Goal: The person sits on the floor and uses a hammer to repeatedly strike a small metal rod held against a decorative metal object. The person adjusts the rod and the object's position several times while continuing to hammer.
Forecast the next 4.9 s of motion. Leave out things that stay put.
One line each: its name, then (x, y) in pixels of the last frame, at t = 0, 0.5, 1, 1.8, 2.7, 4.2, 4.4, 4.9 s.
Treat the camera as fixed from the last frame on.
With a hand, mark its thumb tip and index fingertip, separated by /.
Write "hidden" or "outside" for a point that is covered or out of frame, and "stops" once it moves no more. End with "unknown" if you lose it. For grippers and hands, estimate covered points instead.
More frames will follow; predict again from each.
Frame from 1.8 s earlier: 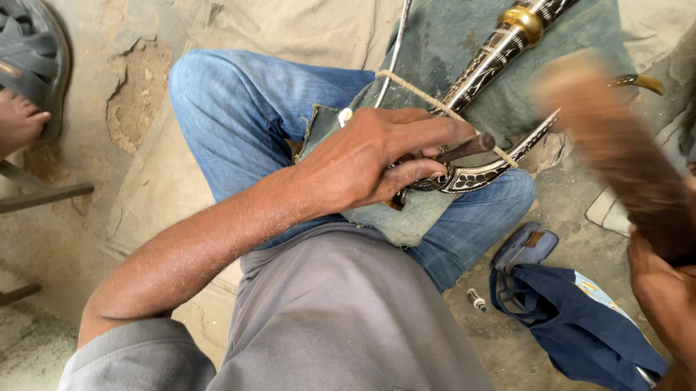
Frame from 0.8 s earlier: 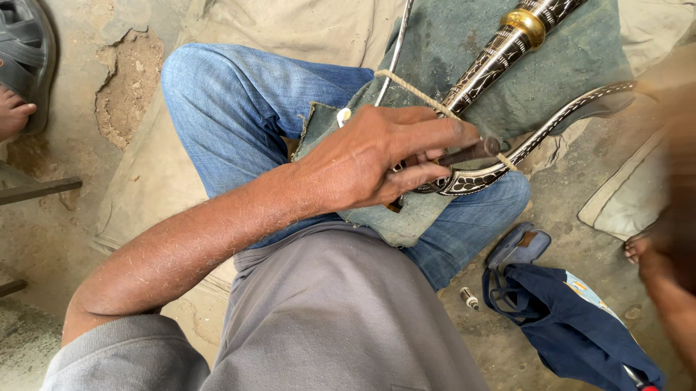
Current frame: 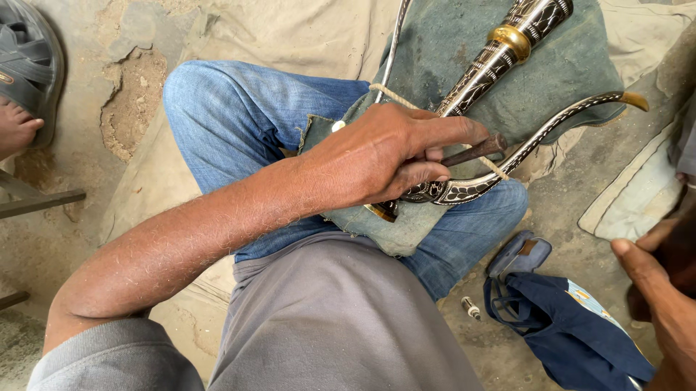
wooden mallet stick: (672, 266) (664, 190) (661, 272) (673, 196) (471, 242) (470, 229) (473, 227) (470, 233)
small metal chisel rod: (470, 153) (468, 158) (464, 168) (457, 162) hidden hidden (324, 253) (387, 170)
left hand: (451, 180)/(486, 134) (452, 185)/(486, 142) (445, 191)/(472, 152) (440, 189)/(463, 144) unknown
right hand: (618, 249)/(630, 265) (594, 245)/(607, 247) (613, 249)/(621, 254) (619, 253)/(628, 262) (440, 235)/(455, 232) (444, 227)/(455, 226) stops

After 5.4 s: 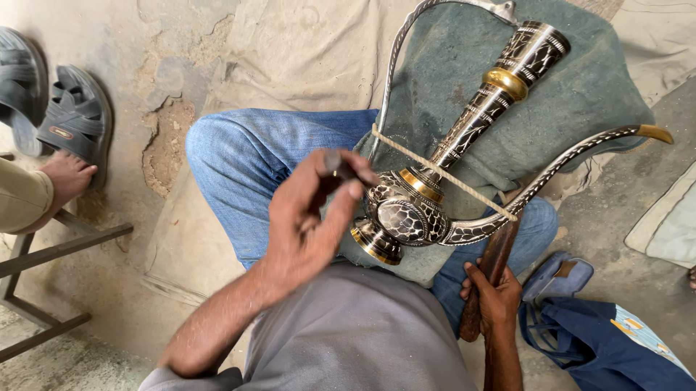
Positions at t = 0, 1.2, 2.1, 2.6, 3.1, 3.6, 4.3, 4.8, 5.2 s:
wooden mallet stick: (492, 263) (433, 283) stops
small metal chisel rod: (337, 171) (394, 137) (400, 227) (403, 271) (403, 250) (396, 273) (349, 273) (357, 241) (364, 214)
engraved metal ewer: (444, 159) (444, 159) (581, 219) (513, 169) (514, 177) (477, 180) (463, 167) (462, 174) (468, 170)
beige rope loop: (444, 174) (484, 169) (382, 203) (367, 190) (374, 177) (374, 177) (374, 177) (396, 227) (437, 262)
left hand: (355, 190)/(366, 174) (441, 86)/(400, 85) (398, 291)/(427, 276) (416, 250)/(428, 241) (416, 234)/(435, 227) (421, 262)/(435, 255) (379, 242)/(383, 229) (375, 207)/(378, 187) (392, 227)/(388, 200)
right hand: (464, 259)/(474, 257) (477, 221)/(488, 223) (584, 199)/(621, 147) (590, 116)/(527, 79) (606, 230)/(525, 138) (539, 166)/(492, 133) (486, 199)/(479, 174) (469, 231)/(463, 217) (483, 266)/(488, 270)

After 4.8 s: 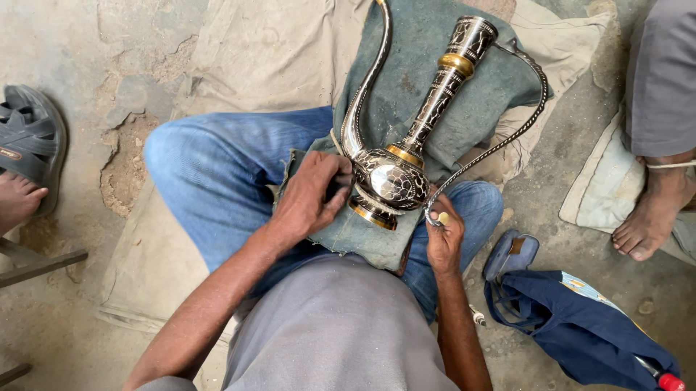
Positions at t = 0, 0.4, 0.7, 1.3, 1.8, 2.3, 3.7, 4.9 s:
wooden mallet stick: (403, 261) (403, 261) (403, 261) (403, 261) (414, 245) (425, 230) (584, 112) (523, 146)
small metal chisel rod: (331, 215) (335, 189) (357, 170) (333, 117) (281, 172) (359, 130) (418, 135) (418, 142)
beige rope loop: (364, 195) (406, 216) (424, 176) (407, 147) (420, 147) stops
left hand: (343, 190)/(345, 170) (361, 199)/(355, 174) (389, 181)/(373, 165) (376, 116)/(367, 91) (282, 167)/(291, 151) (366, 163)/(372, 144) (407, 162)/(428, 117) (407, 171)/(434, 126)
right hand: (427, 200)/(421, 192) (442, 224)/(447, 228) (460, 177)/(467, 176) (440, 208)/(427, 213) (428, 176)/(430, 168) (453, 174)/(483, 155) (543, 182)/(553, 156) (531, 200)/(534, 170)

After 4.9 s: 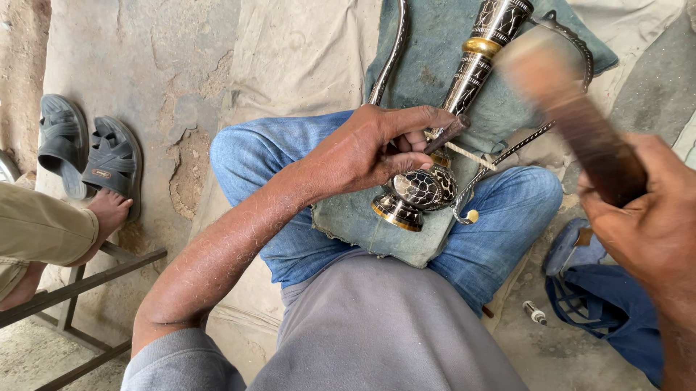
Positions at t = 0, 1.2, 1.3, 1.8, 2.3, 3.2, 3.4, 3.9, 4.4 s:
wooden mallet stick: (582, 125) (565, 156) (645, 178) (673, 284) (603, 207) (650, 199) (646, 201) (685, 182) (594, 220)
small metal chisel rod: (444, 137) (446, 154) (442, 148) (465, 175) (474, 185) (475, 188) stops
left hand: (434, 169)/(460, 118) (433, 173)/(462, 127) (430, 177)/(451, 131) (454, 196)/(472, 159) (459, 206)/(483, 165) (458, 206)/(483, 170) stops
right hand: (591, 190)/(593, 155) (597, 212)/(606, 185) (569, 219)/(592, 205) (601, 279)/(647, 257) (621, 261)/(648, 229) (629, 267)/(649, 237) (628, 259)/(651, 230) (626, 261)/(651, 226) (629, 261)/(658, 234)

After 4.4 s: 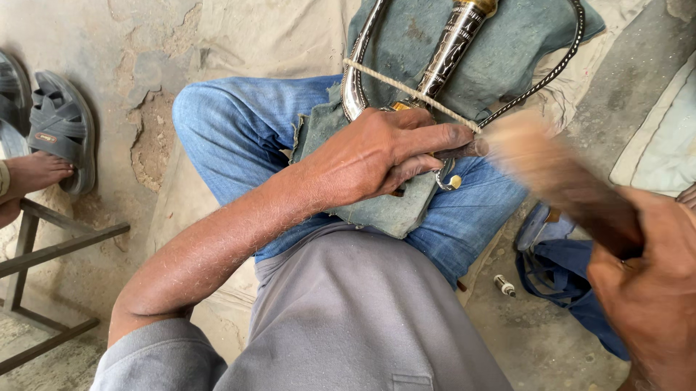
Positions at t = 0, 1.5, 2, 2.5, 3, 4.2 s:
wooden mallet stick: (571, 187) (604, 200) (657, 189) (603, 185) (579, 191) (613, 178)
small metal chisel rod: (461, 150) (441, 135) (452, 149) (458, 148) (457, 149) (447, 130)
left hand: (442, 167)/(468, 130) (428, 158)/(449, 114) (436, 165)/(467, 132) (441, 168)/(471, 136) (441, 170)/(474, 135) (437, 156)/(460, 117)
right hand: (602, 227)/(631, 199) (528, 244)/(564, 208) (579, 233)/(604, 218) (583, 227)/(606, 203) (579, 220)/(600, 201) (572, 219)/(591, 203)

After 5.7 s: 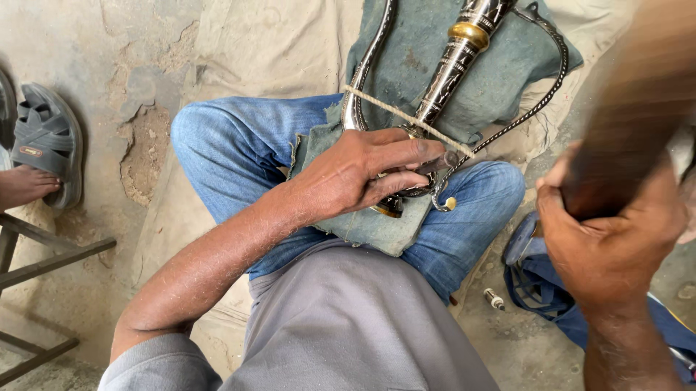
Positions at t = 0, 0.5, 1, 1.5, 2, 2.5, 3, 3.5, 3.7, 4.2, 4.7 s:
wooden mallet stick: (636, 109) (637, 179) (573, 209) (642, 206) (600, 206) (559, 205) (565, 201) (628, 183) (638, 179) (566, 203) (622, 191)
small metal chisel rod: (435, 164) (443, 168) (449, 173) (450, 174) (450, 169) (449, 169) stops
left hand: (423, 187)/(442, 149) (432, 188)/(456, 151) (434, 194)/(463, 158) (433, 198)/(466, 159) (435, 193)/(465, 152) (436, 192)/(465, 152) (434, 191)/(459, 154) stops
right hand: (533, 180)/(558, 146) (589, 230)/(618, 210) (591, 250)/(620, 239) (586, 250)/(617, 237) (574, 233)/(601, 216) (571, 231)/(598, 212) (593, 233)/(617, 223) (583, 226)/(603, 215) (577, 224)/(600, 210) (586, 225)/(607, 213) (589, 233)/(611, 230)

